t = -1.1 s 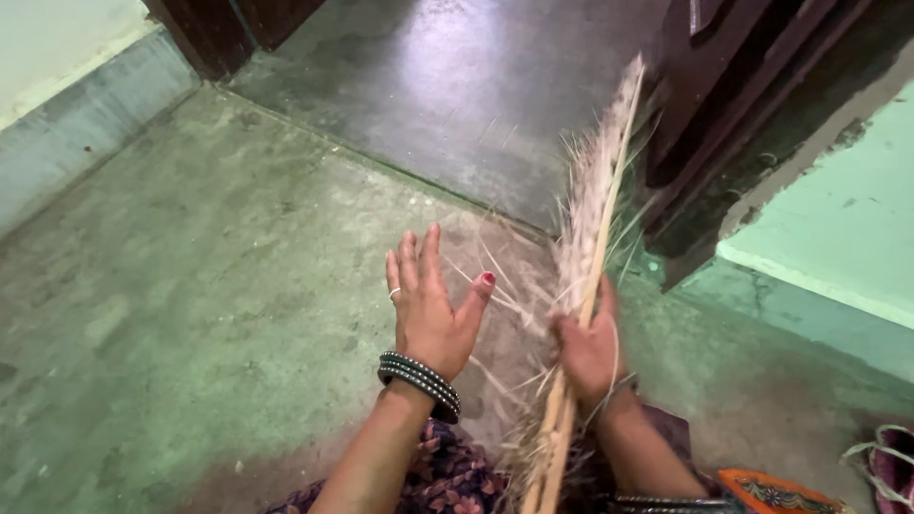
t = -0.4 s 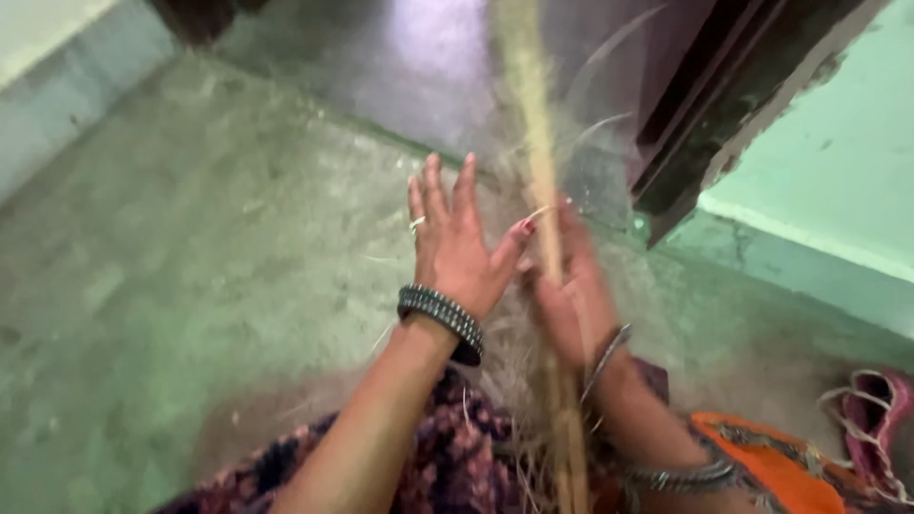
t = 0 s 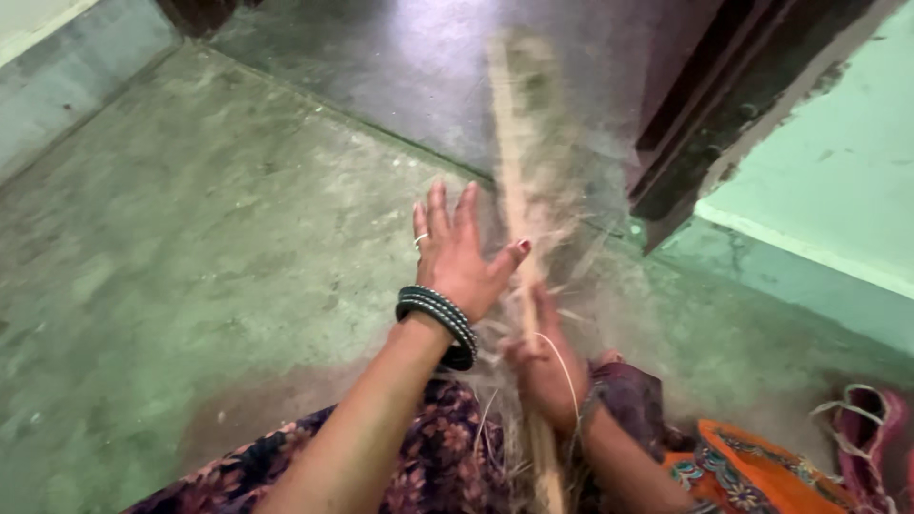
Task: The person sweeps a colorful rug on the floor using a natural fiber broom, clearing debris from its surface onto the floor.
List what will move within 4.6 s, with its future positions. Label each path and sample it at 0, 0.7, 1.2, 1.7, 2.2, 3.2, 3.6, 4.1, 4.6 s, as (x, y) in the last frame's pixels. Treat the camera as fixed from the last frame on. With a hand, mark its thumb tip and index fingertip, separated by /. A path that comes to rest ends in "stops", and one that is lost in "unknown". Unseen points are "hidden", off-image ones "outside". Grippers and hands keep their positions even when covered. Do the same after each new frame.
natural fiber broom: (531, 293) (585, 283) (453, 267) (507, 263) (493, 229) outside (578, 60) (565, 86) (470, 132)
left hand: (525, 246)/(461, 180) (513, 236)/(444, 180) (464, 208)/(386, 146) (490, 235)/(417, 185) (469, 209)/(388, 126) outside (461, 53)/outside (420, 103)/(388, 60) (443, 106)/(423, 79)
right hand: (512, 345)/(544, 287) (553, 333)/(593, 272) (461, 349)/(479, 285) (500, 328)/(518, 273) (503, 313)/(513, 247) (770, 113)/outside (573, 90)/(577, 46) (554, 98)/(585, 71) (477, 172)/(486, 139)

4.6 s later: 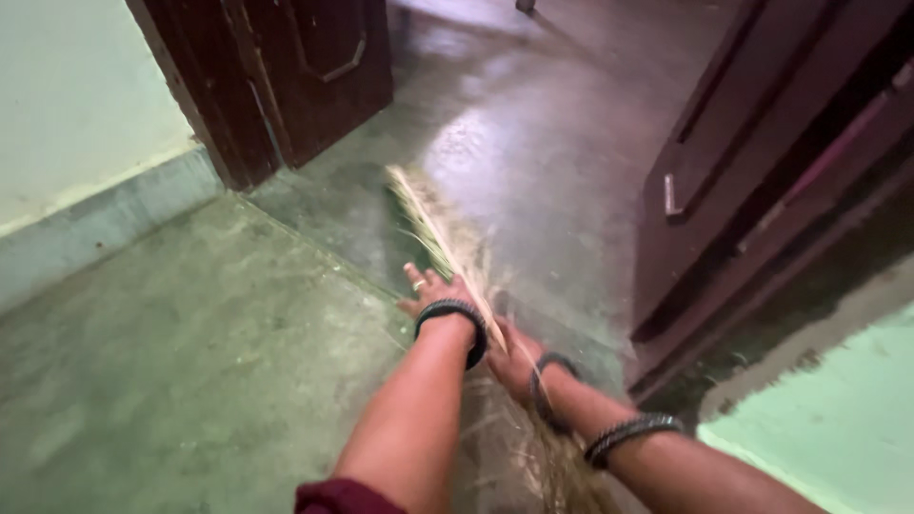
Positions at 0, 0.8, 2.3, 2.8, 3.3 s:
natural fiber broom: (486, 314) (558, 333) (520, 318) (582, 343) (536, 307)
left hand: (466, 296)/(449, 269) (434, 316)/(432, 273) (463, 327)/(435, 281) (438, 363)/(436, 311) (464, 317)/(458, 243)
right hand: (491, 353)/(500, 320) (542, 358)/(555, 321) (520, 337)/(529, 307) (564, 371)/(578, 344) (529, 324)/(537, 300)

